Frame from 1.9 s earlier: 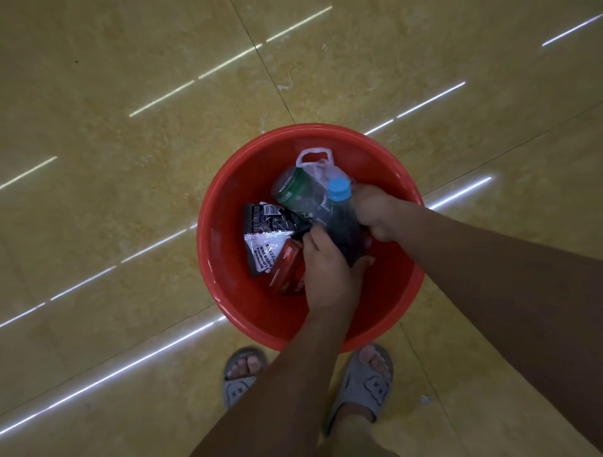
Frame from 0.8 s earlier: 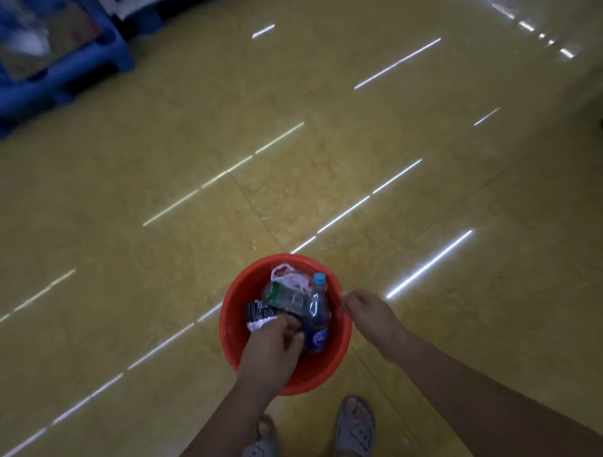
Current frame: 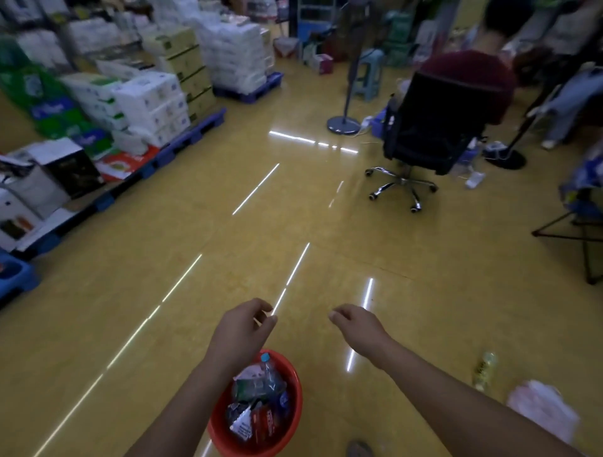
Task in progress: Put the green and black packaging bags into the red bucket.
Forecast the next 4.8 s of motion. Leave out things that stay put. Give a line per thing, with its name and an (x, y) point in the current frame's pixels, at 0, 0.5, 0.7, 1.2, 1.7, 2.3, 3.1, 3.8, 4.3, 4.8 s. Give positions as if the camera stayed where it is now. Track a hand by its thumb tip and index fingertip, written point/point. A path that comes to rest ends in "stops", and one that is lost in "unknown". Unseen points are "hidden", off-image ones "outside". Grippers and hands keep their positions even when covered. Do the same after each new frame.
left hand: (276, 315)/(273, 310) (410, 319)/(404, 308) (529, 379)/(518, 360) outside unknown
right hand: (330, 311)/(329, 315) (499, 366)/(484, 375) outside outside unknown

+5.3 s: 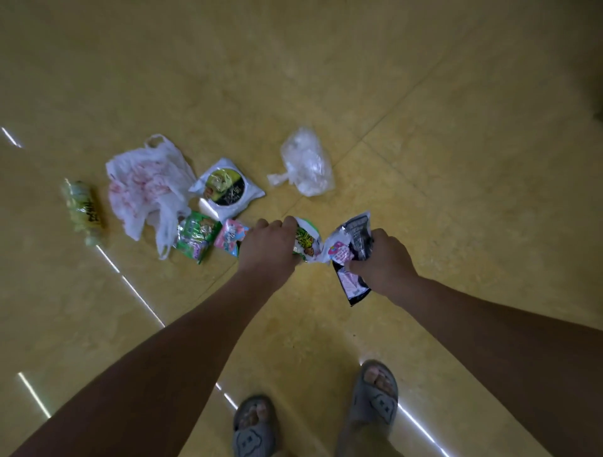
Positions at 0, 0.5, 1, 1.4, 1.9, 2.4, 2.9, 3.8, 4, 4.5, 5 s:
green and white snack bag: (301, 240) (252, 157) hidden hidden hidden hidden hidden hidden hidden hidden hidden
black and white snack bag: (349, 253) (350, 172) hidden hidden hidden hidden hidden hidden hidden hidden hidden
left hand: (302, 258)/(287, 229) (239, 170)/(219, 144) unknown
right hand: (344, 263)/(365, 246) (339, 192)/(371, 159) unknown

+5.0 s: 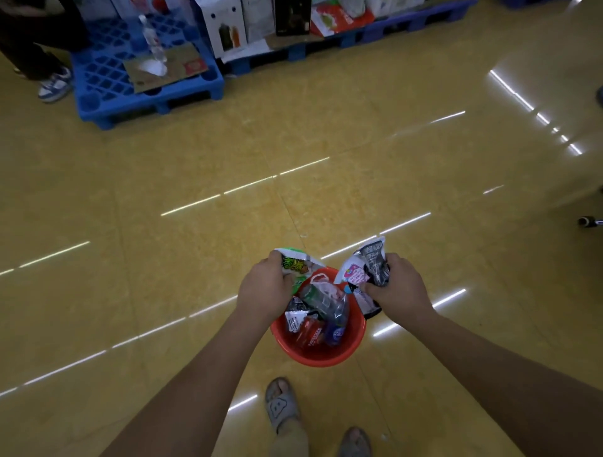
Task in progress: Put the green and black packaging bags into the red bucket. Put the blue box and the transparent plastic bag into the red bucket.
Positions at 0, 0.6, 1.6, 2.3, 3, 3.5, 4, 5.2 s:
green and white snack bag: (297, 266) (284, 293) (300, 313) (292, 308) hidden hidden (299, 325) (299, 325)
black and white snack bag: (366, 270) (321, 272) (298, 288) (299, 289) (308, 286) stops
left hand: (289, 272)/(282, 264) (279, 305)/(272, 294) (305, 334)/(290, 316) (296, 322)/(292, 322) (295, 301)/(287, 297) (314, 288)/(300, 273) (336, 268)/(320, 240) (579, 311)/(576, 231)
right hand: (363, 285)/(377, 270) (325, 284)/(332, 269) (306, 287)/(301, 278) (313, 293)/(302, 281) (322, 287)/(317, 273) (332, 282)/(330, 267) (352, 269)/(360, 245) outside

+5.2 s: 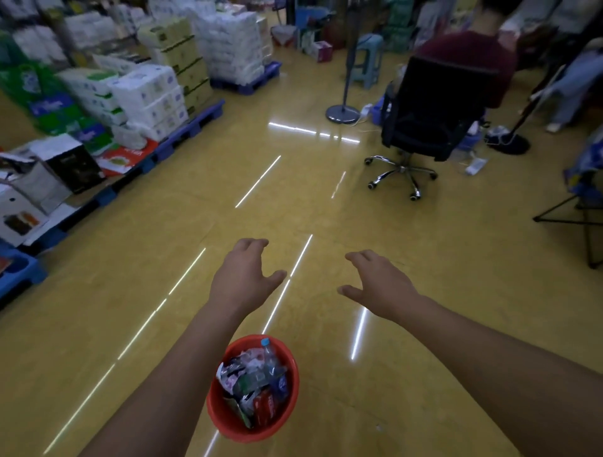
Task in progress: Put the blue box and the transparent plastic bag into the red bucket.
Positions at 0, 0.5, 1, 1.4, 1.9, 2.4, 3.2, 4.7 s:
left hand: (285, 268)/(266, 236) (457, 281)/(434, 234) outside outside outside outside outside outside
right hand: (337, 285)/(345, 251) (515, 322)/(524, 281) outside outside outside outside outside outside

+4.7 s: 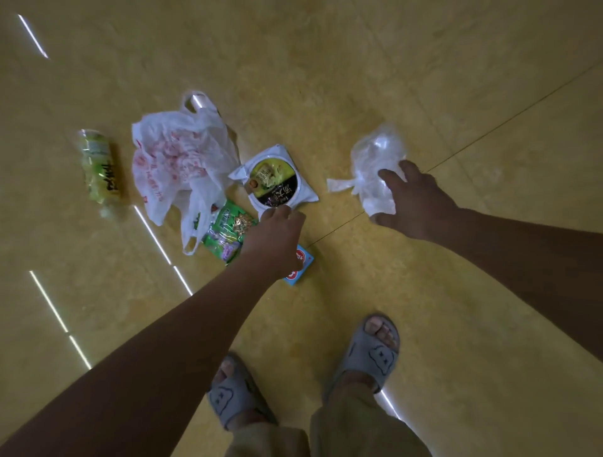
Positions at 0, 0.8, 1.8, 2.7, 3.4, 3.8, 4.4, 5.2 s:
blue and pink box: (296, 263) (288, 251) (206, 163) hidden hidden hidden hidden hidden
knotted transparent plastic bag: (377, 172) (375, 161) (369, 118) hidden hidden hidden hidden hidden
left hand: (298, 262)/(298, 217) (287, 273)/(305, 235) (229, 220)/(210, 67) unknown
right hand: (370, 221)/(382, 172) (370, 207)/(362, 179) (408, 155)/(353, 100) unknown

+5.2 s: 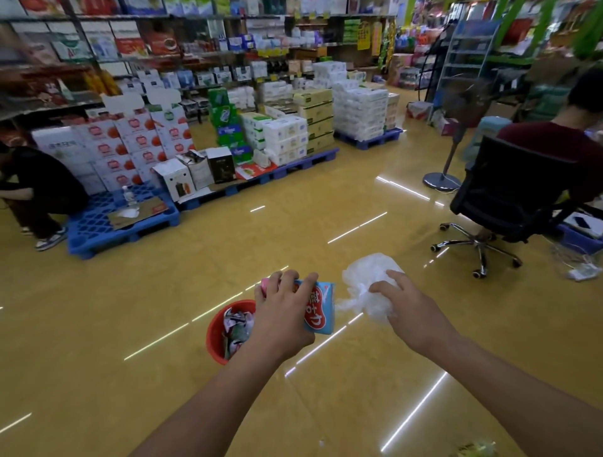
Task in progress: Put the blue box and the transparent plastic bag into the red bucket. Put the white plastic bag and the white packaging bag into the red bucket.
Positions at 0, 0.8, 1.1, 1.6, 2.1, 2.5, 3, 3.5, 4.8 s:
blue and pink box: (310, 305) (204, 254) (208, 230) (216, 240) (223, 274) (222, 309) (227, 327) (228, 333) (236, 296)
knotted transparent plastic bag: (372, 284) (255, 241) (244, 227) (240, 237) (241, 274) (239, 311) (241, 333) (243, 337) (247, 296)
left hand: (312, 331)/(313, 270) (227, 287)/(211, 242) (224, 263)/(206, 228) (228, 266)/(208, 242) (234, 290)/(214, 277) (233, 319)/(212, 316) (229, 332)/(221, 332) (229, 334)/(225, 338) (252, 266)/(240, 257)
right hand: (393, 314)/(371, 290) (281, 262)/(263, 249) (265, 247)/(248, 238) (258, 253)/(243, 247) (257, 286)/(244, 282) (251, 323)/(241, 317) (245, 350)/(241, 344) (253, 351)/(244, 353) (258, 277)/(259, 277)

